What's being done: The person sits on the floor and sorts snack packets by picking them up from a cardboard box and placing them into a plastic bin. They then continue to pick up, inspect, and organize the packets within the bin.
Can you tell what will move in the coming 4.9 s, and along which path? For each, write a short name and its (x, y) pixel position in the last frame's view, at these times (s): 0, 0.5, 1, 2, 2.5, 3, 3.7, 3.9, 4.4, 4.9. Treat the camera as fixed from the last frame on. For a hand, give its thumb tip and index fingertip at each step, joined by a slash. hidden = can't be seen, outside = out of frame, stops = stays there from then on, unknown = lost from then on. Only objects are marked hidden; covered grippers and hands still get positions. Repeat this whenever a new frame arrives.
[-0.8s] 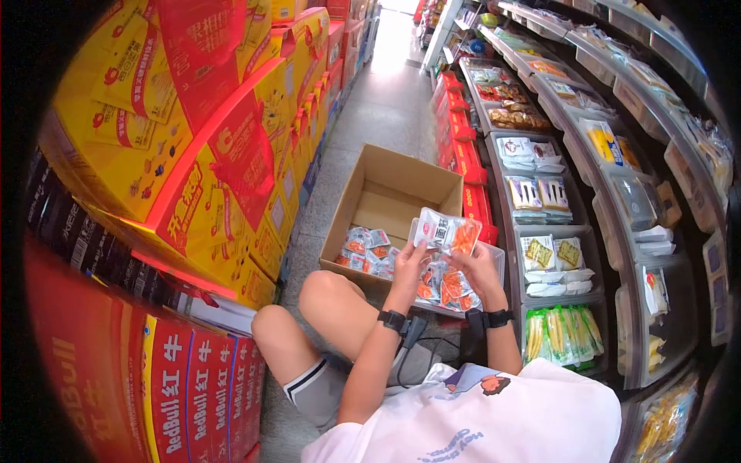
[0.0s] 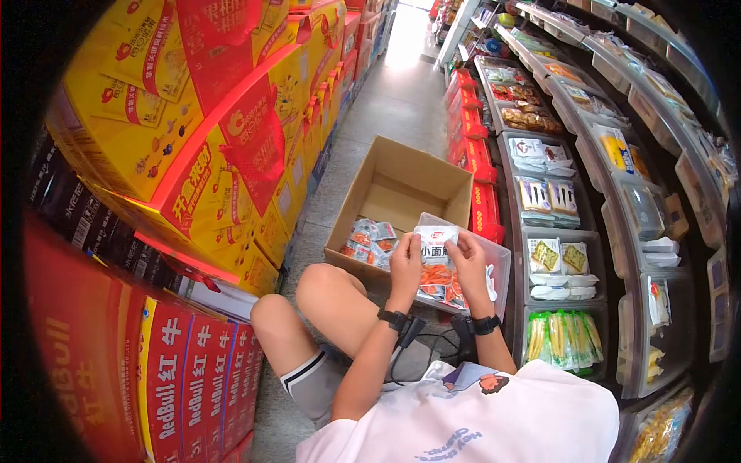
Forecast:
white and orange snack packet: (437, 253) (440, 253) (431, 248) (430, 269) (427, 257) (427, 257) hidden hidden hidden hidden
white and orange snack packet: hidden hidden hidden hidden (457, 282) (456, 273) (453, 261) (449, 267) stops
left hand: (417, 235)/(421, 237) (419, 236)/(422, 244) (407, 233)/(417, 243) (427, 250)/(428, 251) (445, 265)/(441, 265) (455, 271)/(450, 260) (445, 243)/(446, 243) (442, 242)/(442, 247) (429, 236)/(433, 244) (428, 235)/(431, 245)
right hand: (447, 243)/(447, 232) (452, 242)/(450, 232) (446, 242)/(445, 231) (440, 272)/(441, 259) (462, 283)/(460, 264) (456, 272)/(458, 254) (462, 246)/(460, 246) (459, 244)/(457, 250) (456, 244)/(451, 248) (456, 245)/(449, 245)

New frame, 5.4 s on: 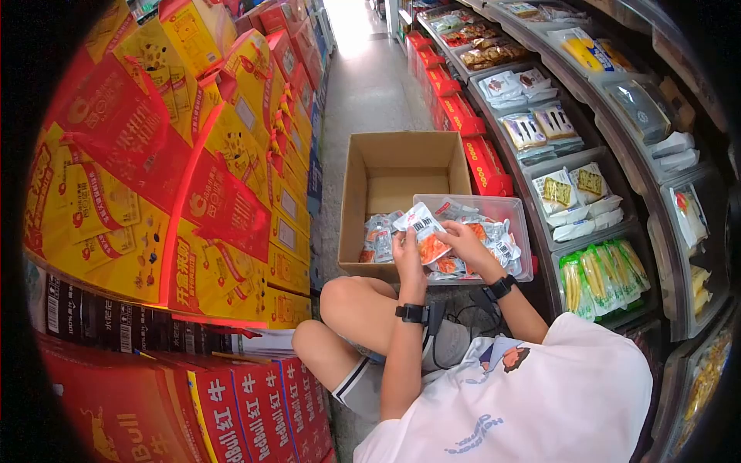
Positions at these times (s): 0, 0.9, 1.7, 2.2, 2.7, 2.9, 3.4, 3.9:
white and orange snack packet: hidden (484, 259) (484, 257) (475, 233) (473, 228) (476, 240) (468, 244) (466, 241)
left hand: (408, 228)/(412, 227) (471, 253)/(462, 245) (481, 260)/(471, 252) (461, 231)/(460, 229) (450, 241)/(452, 235) (453, 231)/(454, 224) (439, 221)/(444, 227) (436, 222)/(442, 225)
right hand: (438, 234)/(434, 232) (484, 252)/(482, 237) (494, 262)/(491, 237) (490, 219)/(494, 200) (489, 206)/(483, 207) (483, 209)/(480, 212) (470, 213)/(466, 213) (474, 213)/(467, 214)

